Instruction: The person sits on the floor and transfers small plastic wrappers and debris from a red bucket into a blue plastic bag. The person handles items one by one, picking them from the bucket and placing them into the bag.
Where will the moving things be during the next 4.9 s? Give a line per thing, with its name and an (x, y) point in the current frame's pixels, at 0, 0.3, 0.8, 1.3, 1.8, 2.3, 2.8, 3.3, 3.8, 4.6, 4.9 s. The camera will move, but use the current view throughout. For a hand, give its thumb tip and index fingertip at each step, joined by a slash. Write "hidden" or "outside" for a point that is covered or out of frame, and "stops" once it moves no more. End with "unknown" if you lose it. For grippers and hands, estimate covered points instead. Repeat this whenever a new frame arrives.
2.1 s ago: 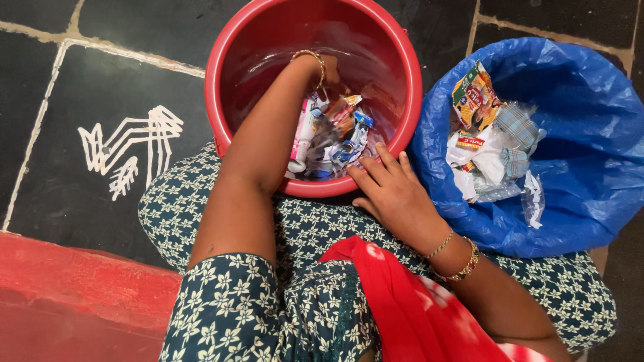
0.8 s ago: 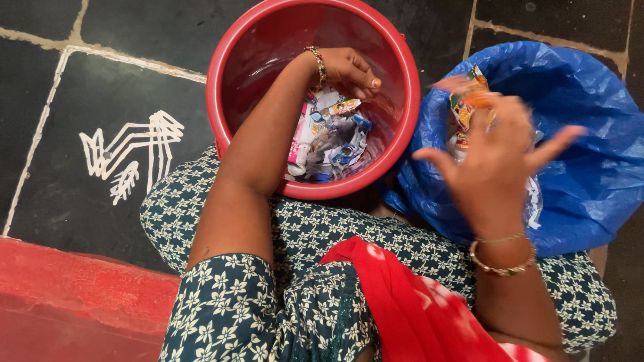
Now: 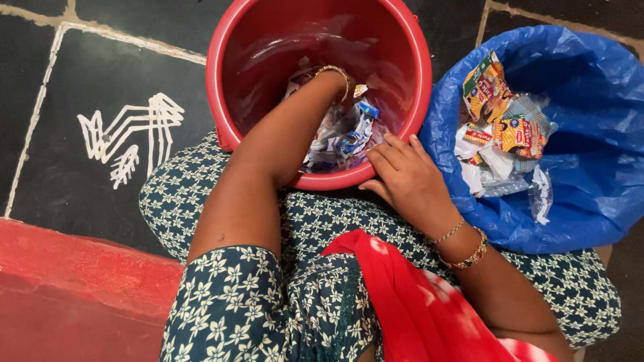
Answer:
left hand: (353, 106)/(347, 97) (356, 105)/(352, 93) (355, 102)/(355, 86) (353, 106)/(356, 86) (349, 109)/(357, 85) (345, 118)/(355, 88) (338, 123)/(351, 89) (341, 119)/(357, 81) (341, 132)/(358, 110) (343, 124)/(346, 94) (342, 131)/(346, 93)

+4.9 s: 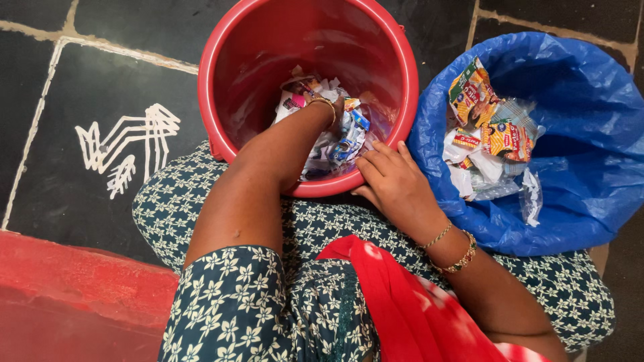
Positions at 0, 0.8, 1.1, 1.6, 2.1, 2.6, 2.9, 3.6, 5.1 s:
green and orange wrapper piece: (351, 104) (353, 107) (366, 92) (391, 113) (408, 125) (541, 132) stops
small dark red wrapper: hidden hidden hidden hidden hidden hidden hidden (306, 82) (377, 127)
left hand: (338, 135)/(341, 97) (344, 134)/(336, 123) (366, 88)/(353, 94) (402, 95)/(379, 109) (402, 98)/(395, 112) (391, 64)/(385, 71) (348, 75)/(338, 65) (313, 116)/(316, 91) (379, 127)/(391, 119)
right hand: (358, 192)/(359, 160) (359, 193)/(360, 161) (360, 194)/(362, 162) (358, 197)/(381, 149) (378, 178)/(422, 127) (369, 206)/(371, 159) (367, 192)/(360, 160) (362, 194)/(355, 163) (355, 198)/(375, 150)

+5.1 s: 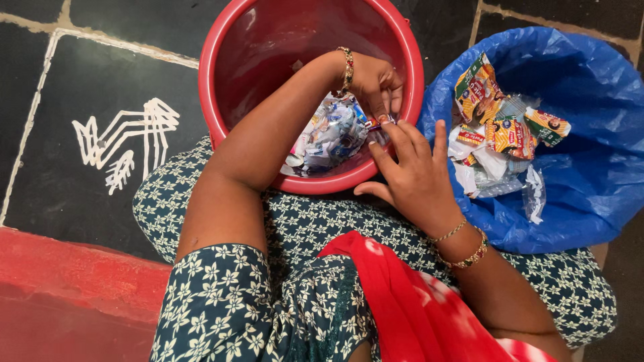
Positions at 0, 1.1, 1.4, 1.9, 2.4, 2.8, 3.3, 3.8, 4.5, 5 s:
small dark red wrapper: (378, 123) (397, 107) (422, 111) (468, 118) stops
small silver and blue wrapper scrap: hidden hidden hidden hidden hidden (345, 102) (392, 115) (402, 121) (502, 85) (502, 85)
left hand: (380, 122)/(393, 115) (385, 98)/(396, 97) (349, 95)/(350, 93) (336, 113)/(333, 107) (333, 117)/(331, 111) (348, 104)/(348, 100) (397, 74)/(393, 102) (392, 78)/(401, 105) (400, 87)/(389, 94) (344, 97)/(335, 87)
right hand: (356, 191)/(376, 144) (385, 165)/(416, 114) (402, 173)/(424, 139) (362, 186)/(357, 157) (360, 187)/(357, 157) (361, 187)/(358, 156) (377, 172)/(395, 131) (381, 174)/(403, 129) (379, 176)/(402, 129) (364, 181)/(363, 148)

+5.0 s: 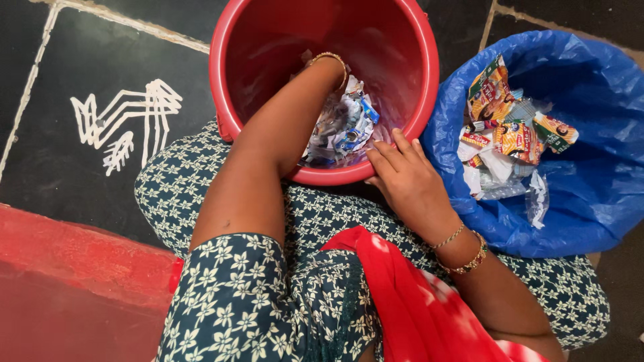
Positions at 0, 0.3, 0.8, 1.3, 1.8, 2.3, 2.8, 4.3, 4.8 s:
white plastic scrap: hidden hidden hidden (381, 113) (384, 72) (404, 95) (429, 118) (530, 101) (530, 101)
blue and white wrapper: hidden hidden hidden hidden hidden hidden hidden (366, 113) (369, 101)
left hand: (351, 95)/(342, 84) (348, 95)/(342, 84) (347, 91)/(346, 80) (375, 107)/(372, 98) (382, 77)/(380, 73) (399, 97)/(395, 90) (390, 100)/(412, 111) (356, 146)/(357, 131) (376, 86)/(375, 81)
right hand: (370, 183)/(371, 150) (368, 182)/(369, 150) (370, 184)/(365, 156) (373, 174)/(366, 155) (368, 217)/(362, 161) (402, 336)/(361, 245) (404, 188)/(426, 122) (382, 168)/(366, 148) (384, 171)/(370, 150)

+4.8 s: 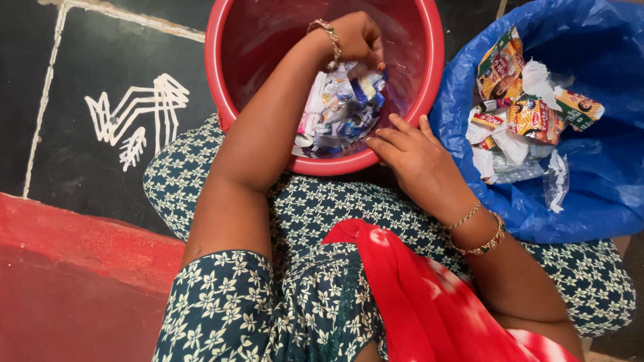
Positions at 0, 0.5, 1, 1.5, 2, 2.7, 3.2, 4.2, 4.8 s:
blue and white wrapper: (370, 85) (413, 60) (431, 65) (525, 100) stops
clear plastic pouch: hidden hidden hidden hidden hidden hidden hidden (373, 108) (381, 73)
left hand: (377, 69)/(376, 63) (401, 54)/(407, 32) (407, 54)/(423, 34) (388, 52)/(387, 41) (353, 134)/(357, 116) (351, 134)/(348, 112) (349, 134)/(353, 106) (345, 116)/(349, 112) (369, 61)/(371, 64)
right hand: (387, 161)/(371, 140) (407, 153)/(414, 120) (405, 149)/(425, 93) (374, 182)/(370, 144) (369, 164)/(362, 145) stops

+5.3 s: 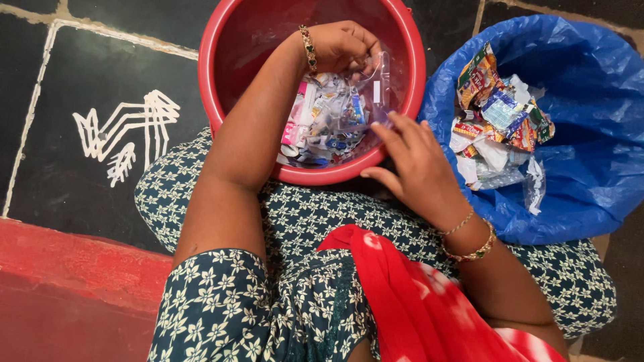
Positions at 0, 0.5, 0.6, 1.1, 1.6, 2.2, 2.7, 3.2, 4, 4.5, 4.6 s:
clear plastic pouch: (373, 93) (373, 94) (373, 94) (489, 56) (527, 112) stops
pink and white wrapper: (296, 117) (296, 117) (296, 117) (296, 117) (296, 117) (296, 117) (296, 117) (285, 98) (292, 99) (297, 107) (297, 107)
left hand: (361, 63)/(373, 67) (363, 62)/(381, 63) (365, 63)/(384, 62) (369, 55)/(379, 51) (349, 64)/(350, 66) (300, 83)/(301, 80) (300, 88)/(301, 84) (305, 92)/(305, 88) (304, 103)/(303, 98) (309, 101)/(307, 96) (311, 99)/(310, 93)
right hand: (365, 173)/(378, 124) (375, 170)/(377, 127) (375, 174)/(375, 131) (453, 158)/(487, 118) (360, 181)/(358, 147) (359, 175)/(353, 151) (361, 173)/(353, 149) (364, 175)/(352, 149) (360, 176)/(349, 154) stops

